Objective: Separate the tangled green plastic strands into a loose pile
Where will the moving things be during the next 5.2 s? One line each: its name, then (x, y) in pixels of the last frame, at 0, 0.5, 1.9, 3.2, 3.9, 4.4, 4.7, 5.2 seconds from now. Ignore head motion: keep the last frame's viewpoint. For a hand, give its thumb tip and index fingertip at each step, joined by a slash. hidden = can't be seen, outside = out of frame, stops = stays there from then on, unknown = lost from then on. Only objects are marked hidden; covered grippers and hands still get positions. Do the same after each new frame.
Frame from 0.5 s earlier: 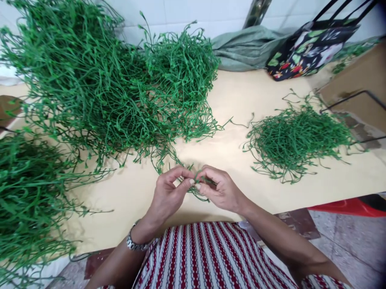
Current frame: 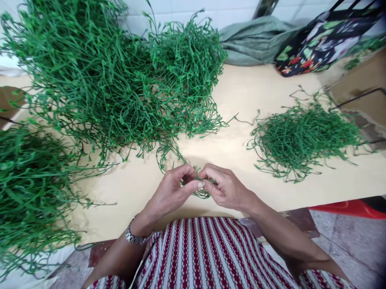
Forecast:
small tangled bunch of green plastic strands: (200, 186) (199, 207) (198, 177) (194, 195) (194, 196) (196, 180) (196, 180) (196, 175)
left hand: (202, 182)/(195, 185) (206, 202)/(190, 206) (193, 178)/(189, 183) (196, 175)/(193, 178) (196, 167)/(190, 175) (190, 157)/(185, 164) (188, 156)/(183, 161) (183, 154)/(176, 159)
right hand: (203, 182)/(203, 185) (200, 200)/(204, 206) (282, 145)/(274, 140) (193, 186)/(200, 187) (197, 180)/(197, 187) (216, 174)/(213, 175) (209, 172)/(204, 172) (218, 179)/(212, 177)

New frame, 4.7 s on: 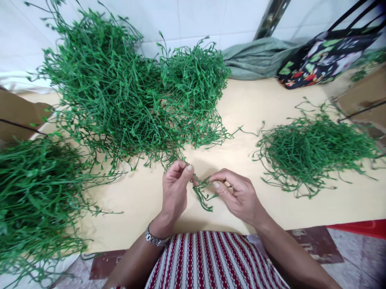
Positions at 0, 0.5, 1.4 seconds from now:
right hand: (215, 184)/(210, 184) (225, 191)/(218, 190) unknown

